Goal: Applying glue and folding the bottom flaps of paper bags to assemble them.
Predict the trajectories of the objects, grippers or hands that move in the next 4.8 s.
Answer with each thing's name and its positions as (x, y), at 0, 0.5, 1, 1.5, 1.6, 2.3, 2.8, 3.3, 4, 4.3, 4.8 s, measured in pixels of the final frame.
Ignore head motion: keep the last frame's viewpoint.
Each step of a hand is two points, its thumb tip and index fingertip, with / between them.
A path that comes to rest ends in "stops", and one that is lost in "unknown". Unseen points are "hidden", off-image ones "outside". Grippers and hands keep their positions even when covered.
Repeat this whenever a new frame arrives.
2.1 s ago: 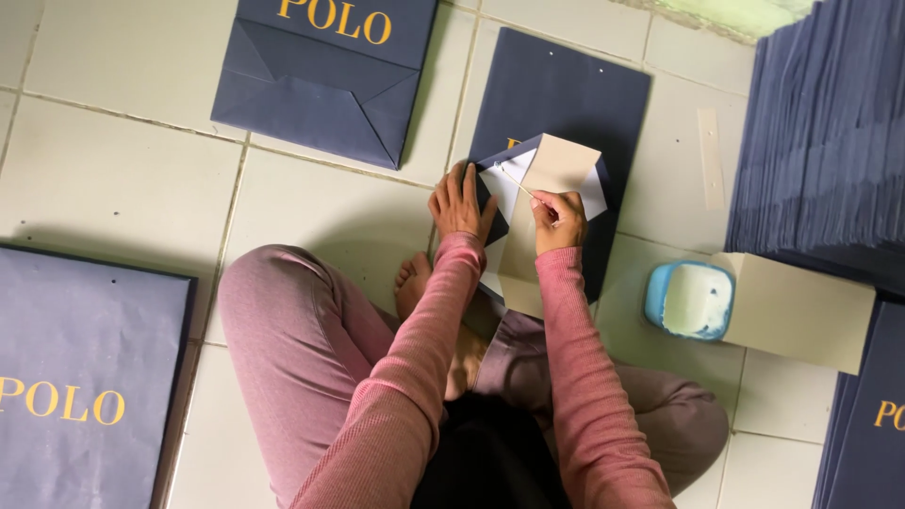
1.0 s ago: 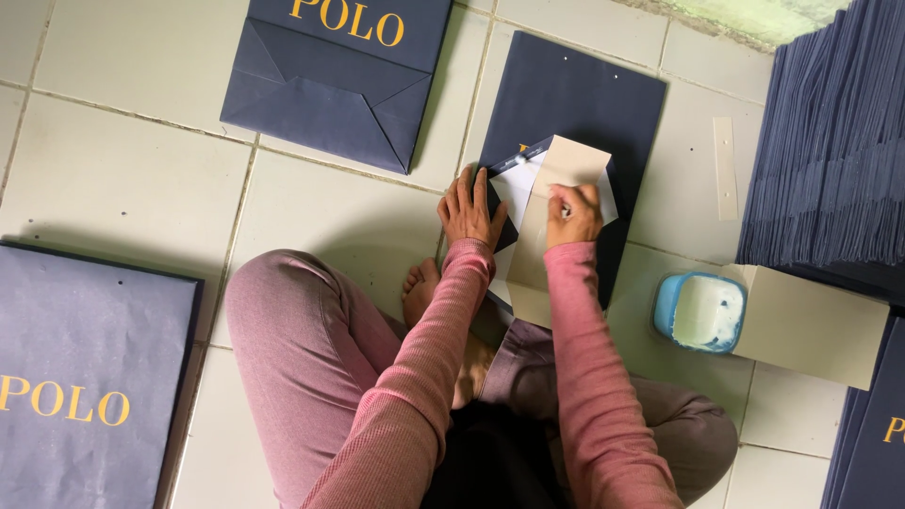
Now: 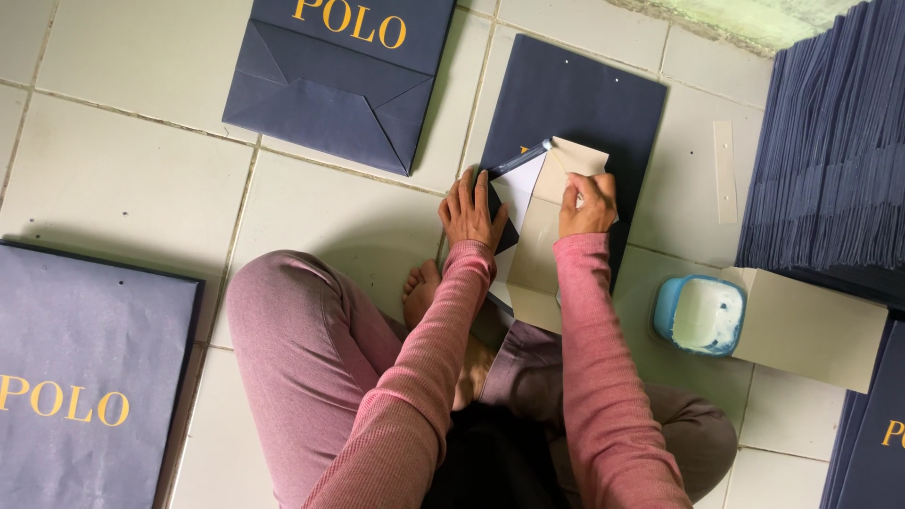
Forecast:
thin wooden glue applicator stick: (564, 171) (554, 177) (522, 192) (562, 169) (540, 184) (515, 197) (548, 181) (542, 184) (558, 177) (572, 171) (599, 191)
right hand: (574, 183)/(568, 176) (564, 188)/(559, 181) (531, 202)/(527, 197) (571, 183)/(566, 177) (548, 194)/(544, 188) (521, 205)/(516, 201) (559, 192)/(554, 187) (552, 192)/(547, 187) (569, 191)/(564, 185) (580, 186)/(577, 179) (598, 203)/(600, 198)

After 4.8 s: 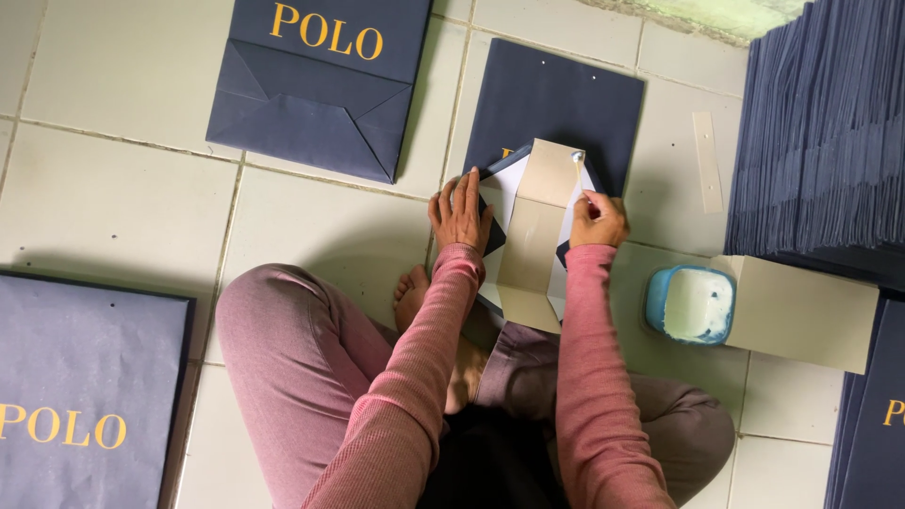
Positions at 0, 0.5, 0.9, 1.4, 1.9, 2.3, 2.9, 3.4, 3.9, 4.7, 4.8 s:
thin wooden glue applicator stick: (583, 185) (585, 185) (692, 210) (699, 314) (692, 321) (691, 339) (689, 344) (569, 190) (587, 182) (576, 180) (551, 173)
right hand: (583, 198)/(584, 192) (582, 201)/(584, 194) (691, 240)/(701, 229) (705, 322)/(706, 316) (700, 335)/(701, 327) (702, 356)/(704, 347) (704, 359)/(706, 348) (574, 211)/(578, 199) (590, 201)/(592, 192) (574, 195)/(575, 186) (552, 189)/(551, 180)

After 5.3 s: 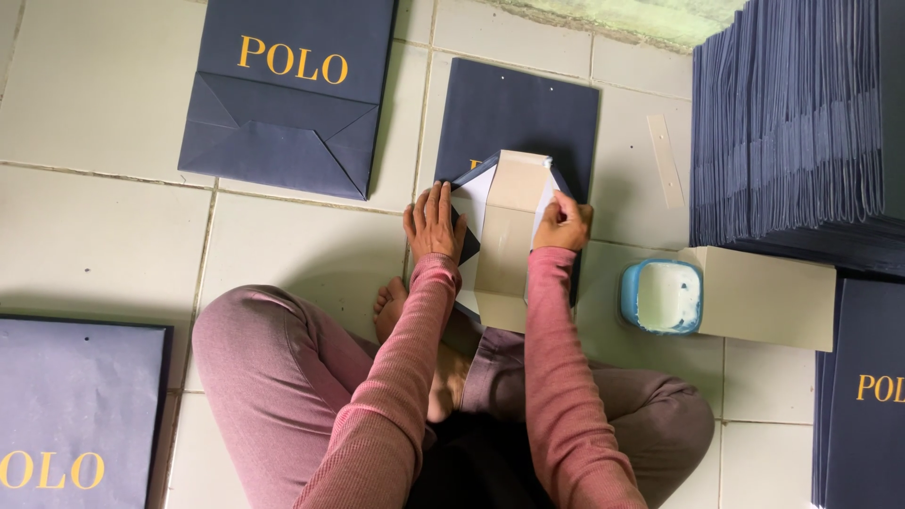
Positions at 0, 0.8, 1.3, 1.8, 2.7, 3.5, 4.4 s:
thin wooden glue applicator stick: (554, 188) (532, 180) (556, 187) (548, 188) (536, 179) (694, 260) (678, 318)
right hand: (556, 201)/(555, 192) (533, 194)/(532, 186) (558, 202)/(557, 195) (551, 204)/(548, 194) (537, 195)/(533, 186) (708, 279)/(712, 269) (689, 328)/(691, 324)

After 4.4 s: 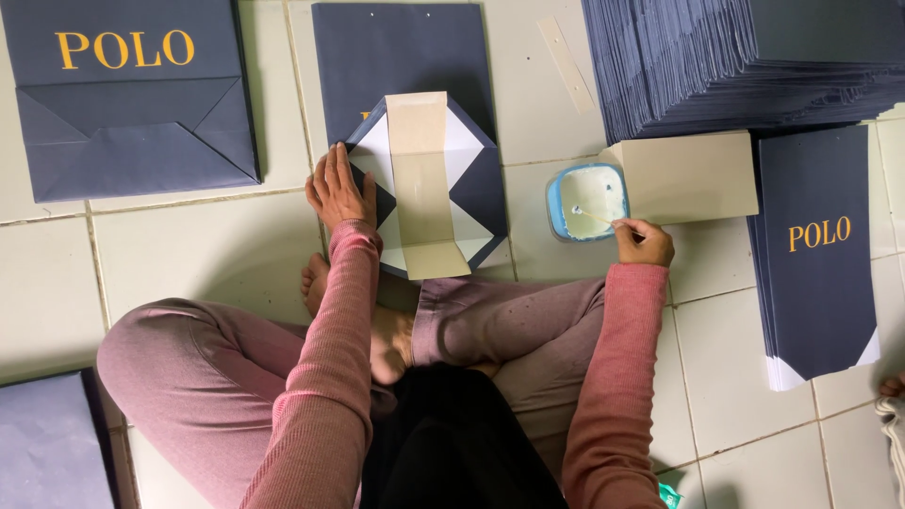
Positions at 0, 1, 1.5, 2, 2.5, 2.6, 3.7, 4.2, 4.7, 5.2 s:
thin wooden glue applicator stick: (601, 219) (516, 142) (494, 127) (468, 96) (497, 128) (488, 118) (473, 99) (465, 89) (485, 108) (479, 107)
right hand: (612, 226)/(615, 222) (536, 148)/(535, 141) (509, 132)/(507, 128) (485, 98)/(482, 95) (513, 132)/(510, 128) (504, 123)/(501, 120) (491, 100)/(486, 99) (481, 91)/(478, 88) (502, 108)/(499, 107) (494, 108)/(490, 106)

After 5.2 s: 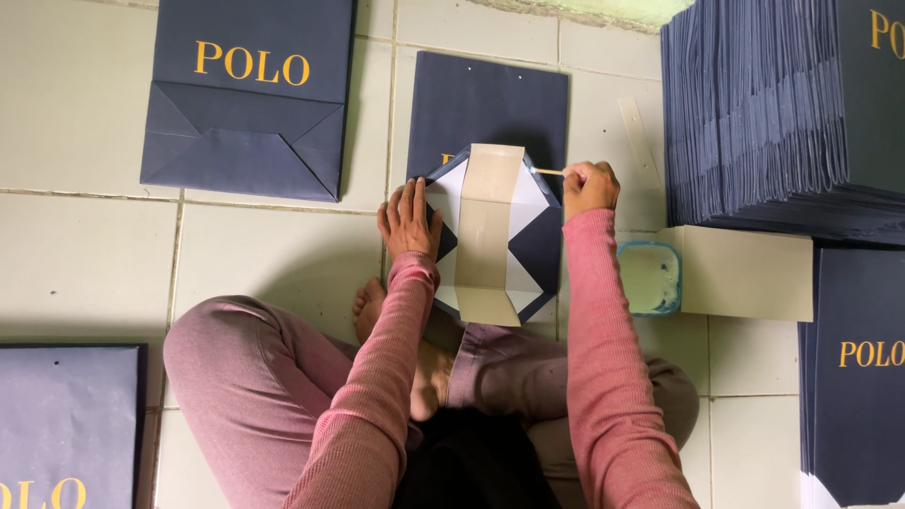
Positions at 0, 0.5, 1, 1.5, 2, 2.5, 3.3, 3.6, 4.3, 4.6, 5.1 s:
thin wooden glue applicator stick: (556, 173) (544, 160) (574, 199) (575, 201) (563, 179) (563, 173) (557, 173) (575, 206) (676, 306) stops
left hand: (439, 213)/(420, 180) (440, 213)/(420, 179) (438, 213)/(419, 181) (438, 213)/(419, 180) (439, 211)/(421, 180) (439, 211)/(420, 179) (439, 210)/(420, 178) (439, 211)/(420, 178) (439, 213)/(420, 182) (435, 218)/(421, 183) (420, 228)/(440, 210)
right hand: (571, 177)/(566, 174) (560, 163)/(557, 160) (588, 201)/(587, 199) (590, 205)/(588, 203) (579, 183)/(578, 180) (577, 177)/(576, 176) (571, 175)/(567, 172) (588, 208)/(586, 205) (683, 286)/(699, 276) (562, 225)/(569, 170) (559, 230)/(534, 219)

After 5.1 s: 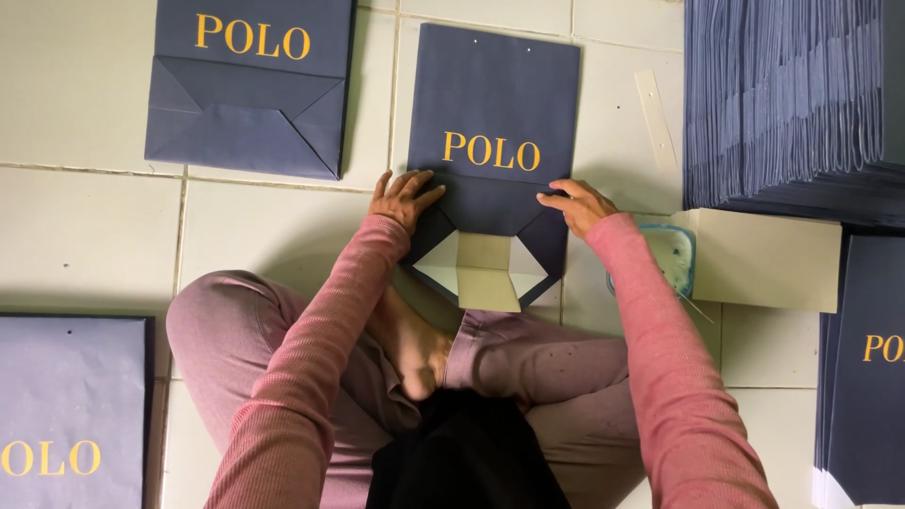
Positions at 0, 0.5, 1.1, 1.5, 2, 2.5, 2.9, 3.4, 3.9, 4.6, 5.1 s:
left hand: (423, 210)/(444, 192) (423, 214)/(427, 190) (428, 212)/(422, 179) (427, 210)/(423, 182) (430, 212)/(422, 181) (458, 216)/(436, 181) (457, 217)/(434, 181) (480, 218)/(478, 185) (520, 223)/(503, 179) stops
right hand: (568, 213)/(542, 202) (442, 202)/(432, 175) (482, 236)/(459, 221) (481, 232)/(452, 215) (472, 226)/(449, 215) (486, 232)/(458, 220) (461, 216)/(444, 172) (557, 208)/(550, 176) (541, 217)/(536, 196) (554, 211)/(555, 178) (548, 217)/(544, 181)

